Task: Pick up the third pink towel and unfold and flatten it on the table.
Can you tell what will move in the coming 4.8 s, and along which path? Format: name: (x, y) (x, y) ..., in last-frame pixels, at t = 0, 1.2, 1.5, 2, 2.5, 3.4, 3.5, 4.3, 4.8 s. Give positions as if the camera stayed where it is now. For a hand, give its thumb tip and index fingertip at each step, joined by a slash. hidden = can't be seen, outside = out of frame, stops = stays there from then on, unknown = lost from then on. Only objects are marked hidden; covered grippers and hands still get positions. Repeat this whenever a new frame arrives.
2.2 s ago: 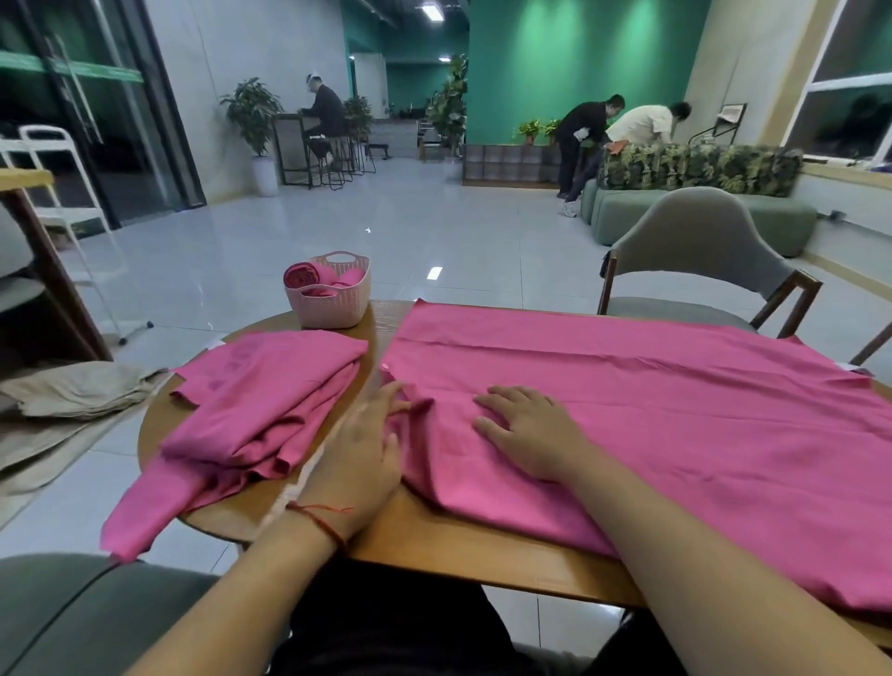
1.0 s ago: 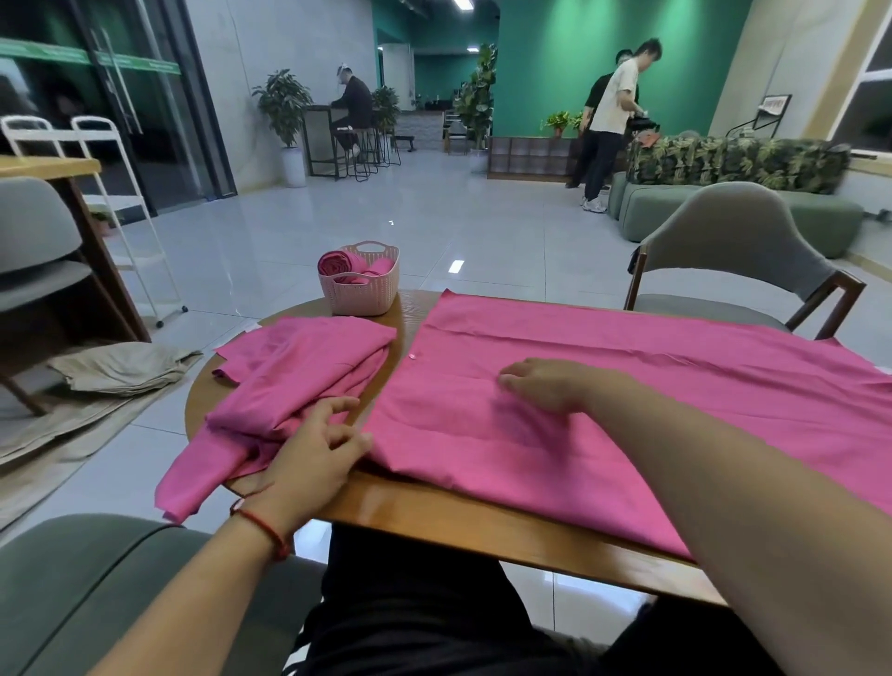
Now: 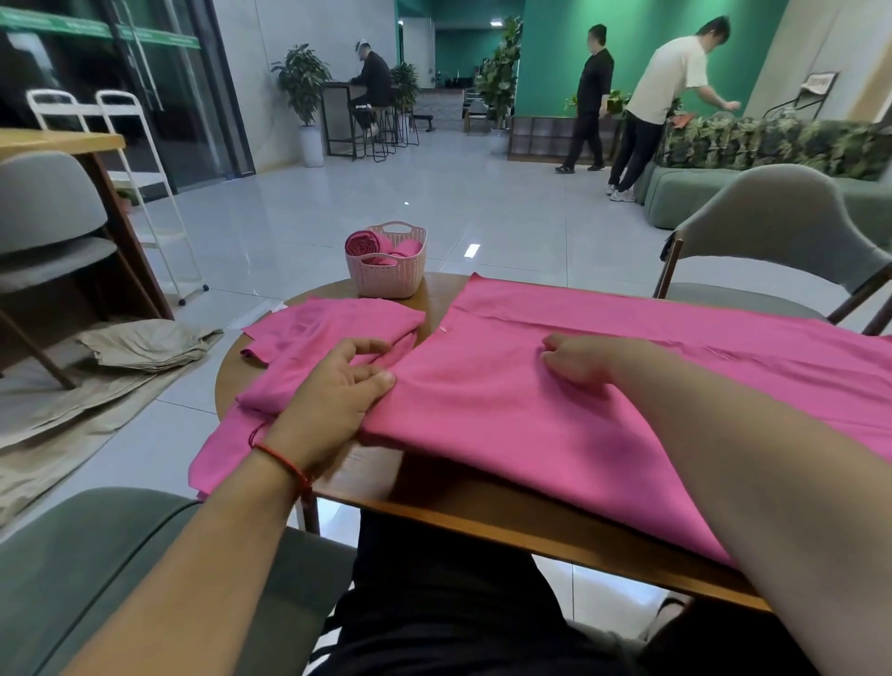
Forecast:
pink towel: (648, 383) (647, 401) (647, 412) (672, 414) (660, 415) (695, 393) (698, 394) (718, 376) (696, 381)
left hand: (392, 375)/(389, 347) (368, 457)/(357, 427) (466, 526)/(462, 517) (538, 366)/(536, 351) (526, 324)/(512, 314) (661, 471)/(649, 427) (663, 515)/(651, 449) (672, 361)/(651, 366) (599, 380)/(594, 365)
right hand: (550, 352)/(548, 344) (548, 362)/(545, 345) (554, 362)/(554, 337) (807, 401)/(802, 385) (821, 393)/(824, 382) (768, 461)/(748, 442) (769, 511)/(752, 480) (776, 459)/(765, 449) (734, 457)/(738, 439)

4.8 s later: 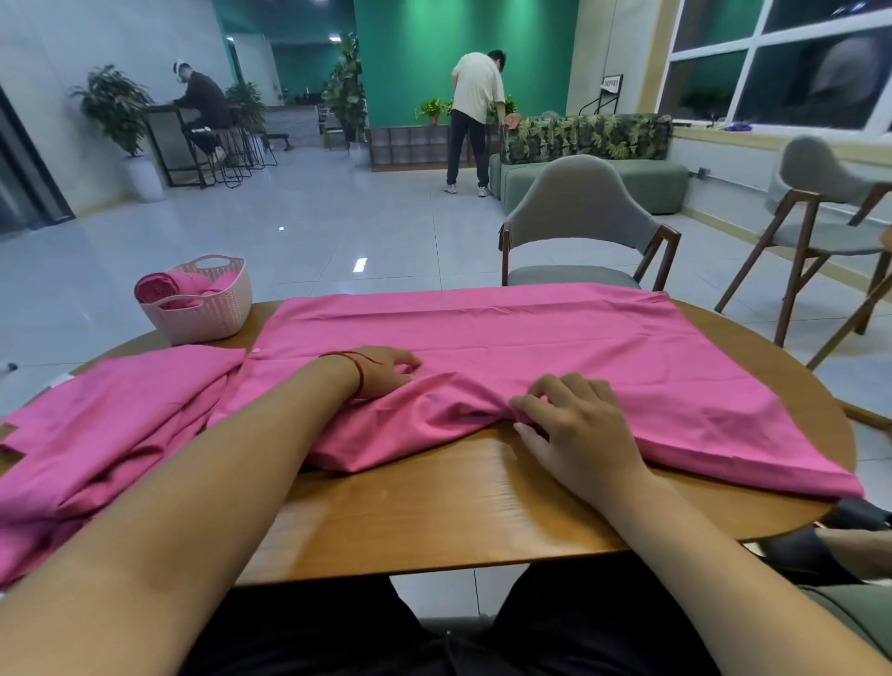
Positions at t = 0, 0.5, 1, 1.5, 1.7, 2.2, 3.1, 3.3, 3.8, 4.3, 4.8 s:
pink towel: (495, 362) (490, 366) (493, 376) (495, 383) (500, 388) (493, 399) (498, 397) (489, 392) (517, 395) (512, 404) (520, 407)
left hand: (420, 380)/(421, 365) (414, 381)/(417, 362) (413, 383)/(414, 360) (323, 523)/(319, 516) (304, 519)/(304, 516) (260, 540)/(260, 528) (467, 535)/(460, 523) (548, 529)/(535, 516) (567, 502)/(553, 504) (569, 534)/(562, 541) (554, 557)/(551, 548)
right hand: (526, 424)/(525, 407) (577, 419)/(581, 420) (612, 490)/(615, 454) (689, 488)/(681, 472) (697, 487)/(697, 479) (757, 520)/(743, 497) (861, 453)/(850, 451) (842, 450)/(854, 463) outside outside outside

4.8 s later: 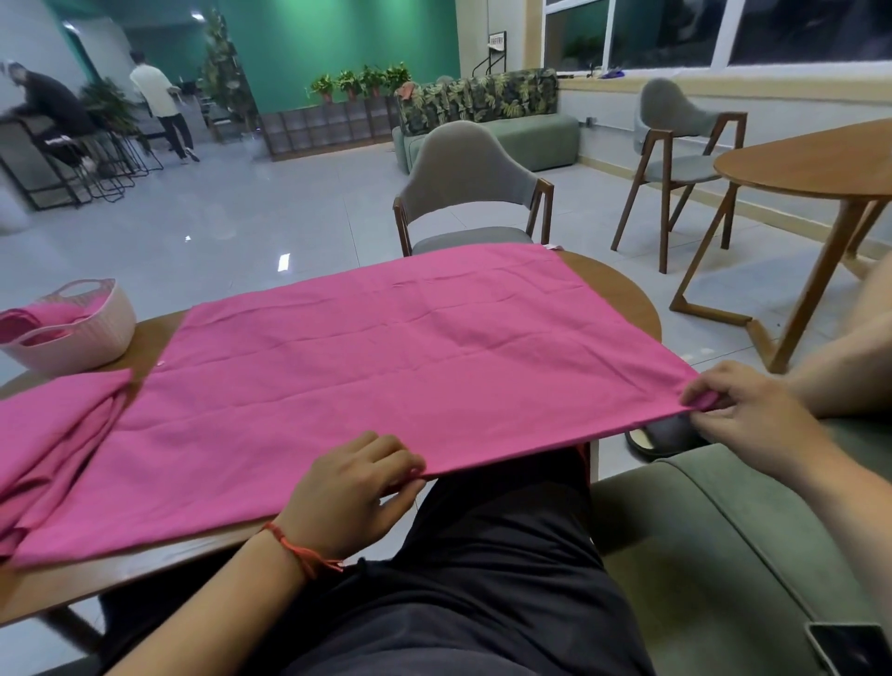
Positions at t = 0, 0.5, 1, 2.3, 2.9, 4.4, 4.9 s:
pink towel: (383, 365) (388, 354) (371, 337) (345, 244) (370, 293) (313, 192) (333, 326)
left hand: (420, 479)/(419, 473) (262, 483)/(266, 482) (52, 469)/(62, 457) outside (66, 265)/(74, 268) outside outside
right hand: (692, 422)/(682, 406) (701, 362)/(696, 346) (668, 291)/(665, 289) (665, 76)/(666, 79) (605, 157)/(597, 161) (621, 67)/(612, 66) (655, 293)/(647, 303)

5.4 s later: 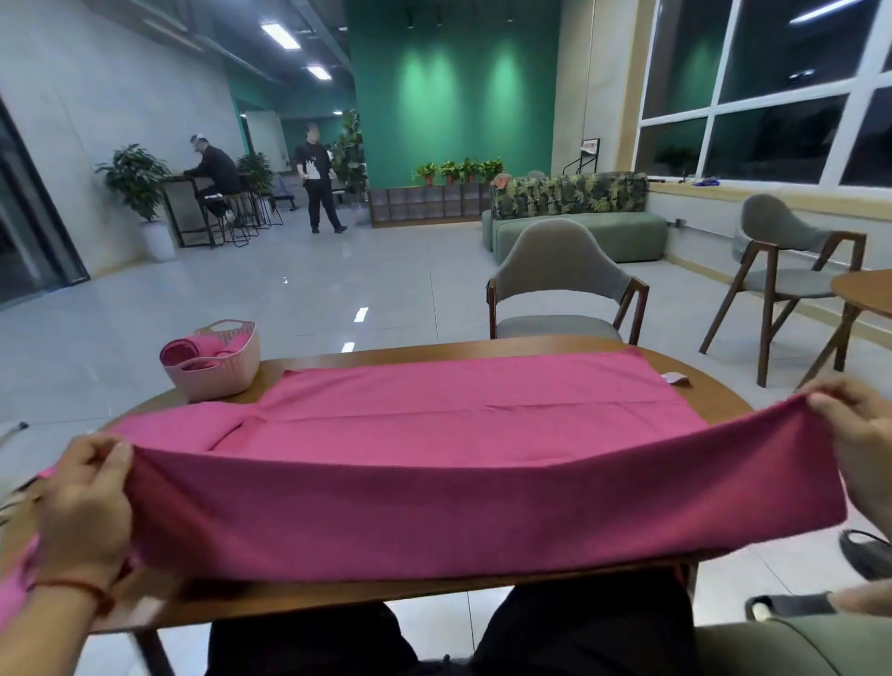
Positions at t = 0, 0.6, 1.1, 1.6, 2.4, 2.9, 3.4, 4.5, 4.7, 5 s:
pink towel: (467, 467) (467, 414) (471, 425) (470, 429) (467, 432) (469, 426) (469, 422) (482, 410) stops
left hand: (115, 447)/(127, 453) (213, 331)/(214, 336) (288, 362)/(287, 368) (294, 374)/(295, 373) (291, 374)/(290, 377) (300, 373)/(304, 371) (454, 388)/(451, 377) (349, 371)/(336, 364) (450, 372)/(440, 359) (435, 369)/(424, 355)
right hand: (793, 405)/(788, 412) (712, 319)/(707, 322) (637, 335)/(639, 342) (635, 348)/(635, 340) (627, 349)/(619, 349) (624, 350)/(626, 348) (464, 381)/(466, 371) (525, 364)/(529, 349) (525, 364)/(529, 348) (565, 353)/(575, 342)

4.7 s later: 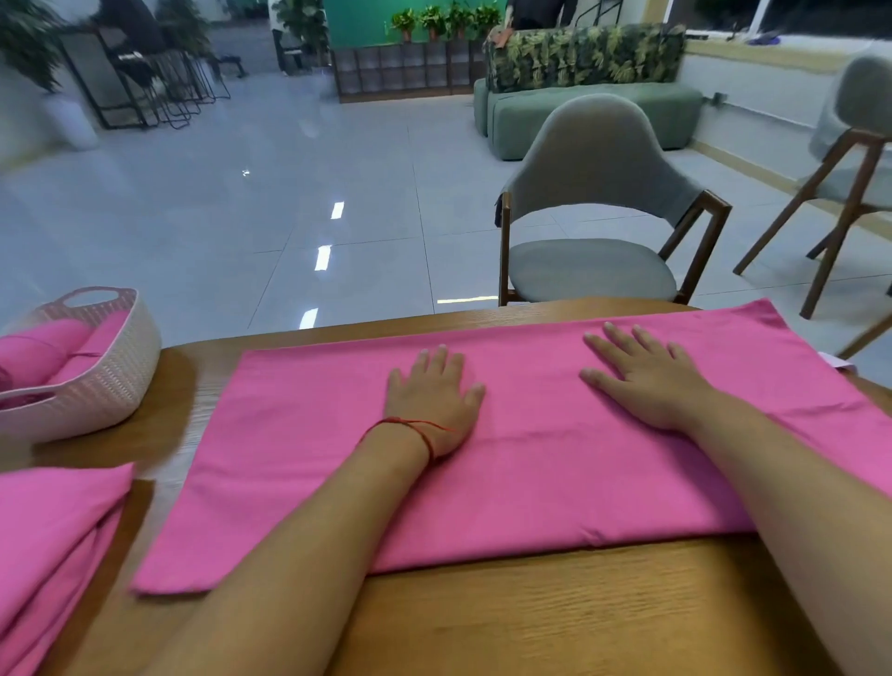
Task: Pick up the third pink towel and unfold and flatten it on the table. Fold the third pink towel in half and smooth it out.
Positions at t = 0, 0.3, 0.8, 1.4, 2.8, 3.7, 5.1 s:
pink towel: (519, 435) (515, 438) (488, 441) (486, 419) (487, 475) (518, 473) (525, 435)
left hand: (462, 380)/(444, 348) (438, 371)/(419, 339) (305, 371)/(283, 345) (456, 430)/(444, 394) (477, 547)/(471, 521) (106, 567)/(118, 540) (100, 413)/(108, 408)
right hand: (585, 368)/(585, 330) (648, 347)/(652, 317) (679, 338)/(701, 315) (474, 420)/(475, 392) (598, 540)/(567, 524) outside outside

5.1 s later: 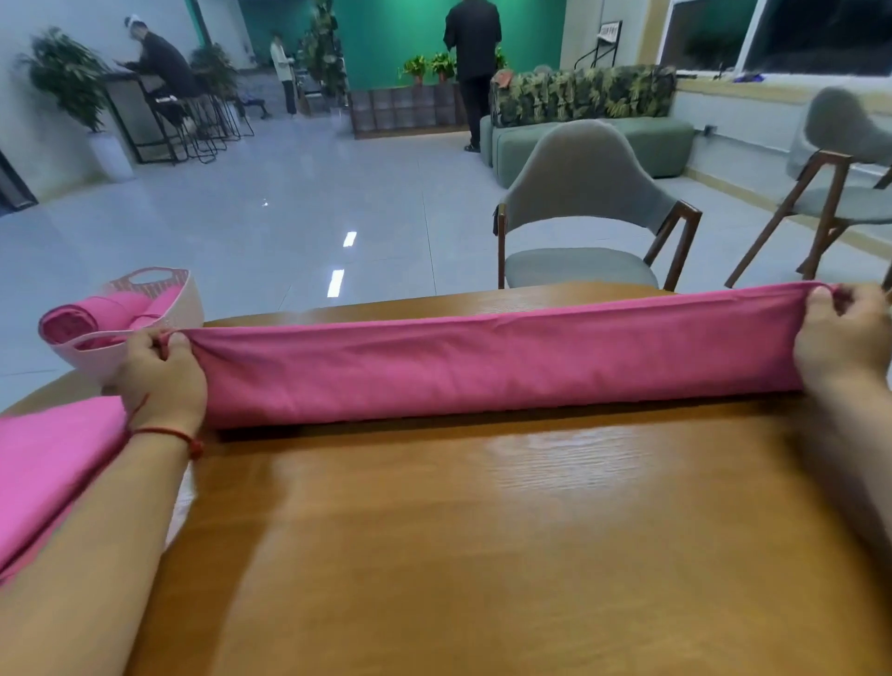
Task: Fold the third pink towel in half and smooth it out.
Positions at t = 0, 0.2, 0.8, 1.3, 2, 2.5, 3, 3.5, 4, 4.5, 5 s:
pink towel: (502, 362) (492, 350) (485, 375) (484, 368) stops
left hand: (174, 340)/(177, 340) (210, 319)/(211, 324) (251, 345)/(251, 346) (247, 344)/(250, 346) (298, 342)/(312, 340) (451, 333)/(453, 332) (454, 348)/(452, 320) (300, 339)/(286, 330) (395, 355)/(381, 341) (462, 357)/(461, 329) (315, 350)/(299, 333)
right hand: (831, 289)/(827, 294) (766, 267)/(766, 278) (733, 321)/(721, 322) (725, 288)/(726, 301) (714, 306)/(725, 311) (544, 323)/(534, 315) (527, 346)/(525, 316) (650, 320)/(669, 300) (599, 335)/(612, 318) (533, 356)/(517, 324) (664, 326)/(665, 303)

